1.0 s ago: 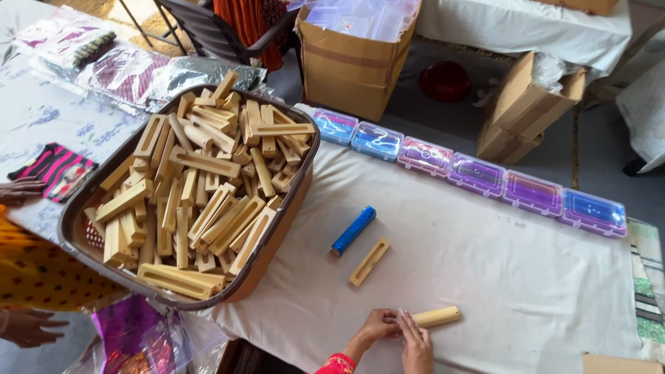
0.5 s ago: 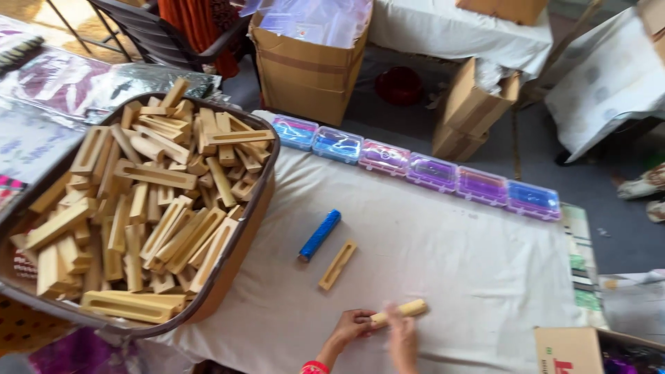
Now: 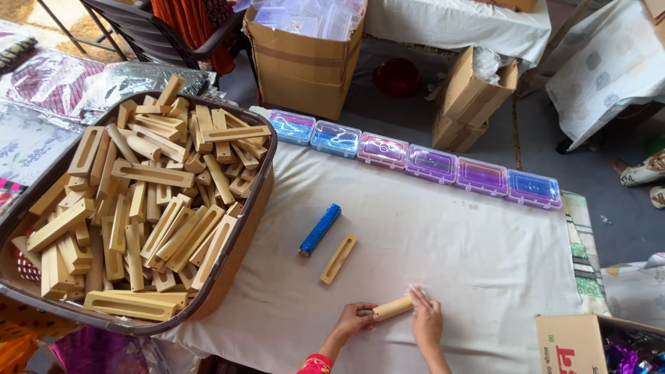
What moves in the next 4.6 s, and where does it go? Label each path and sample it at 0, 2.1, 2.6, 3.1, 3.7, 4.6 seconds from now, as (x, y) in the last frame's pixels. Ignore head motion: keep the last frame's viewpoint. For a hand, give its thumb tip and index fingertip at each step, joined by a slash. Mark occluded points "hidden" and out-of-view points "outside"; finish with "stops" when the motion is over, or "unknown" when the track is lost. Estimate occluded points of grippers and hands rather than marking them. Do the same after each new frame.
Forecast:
rounded wooden half-cylinder piece: (393, 309) (402, 309) (404, 310) (397, 315) (387, 281) (391, 281)
slotted wooden piece: (339, 259) (339, 259) (339, 259) (345, 253) (382, 294) (390, 296)
small pale pink cloth: (415, 290) hidden (538, 319) stops
left hand: (378, 316)/(378, 307) (380, 320)/(379, 309) (377, 315)/(378, 308) (344, 274)/(332, 255) (370, 291)/(372, 265) (369, 291)/(371, 267)

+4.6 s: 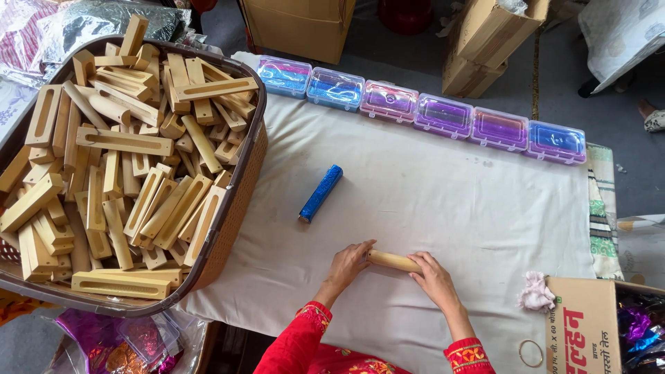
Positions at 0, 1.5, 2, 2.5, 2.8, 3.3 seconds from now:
left hand: (371, 264)/(374, 240) (355, 298)/(355, 292) (350, 300)/(356, 279) (347, 298)/(348, 298) (374, 325)/(376, 322) (386, 344)/(392, 344)

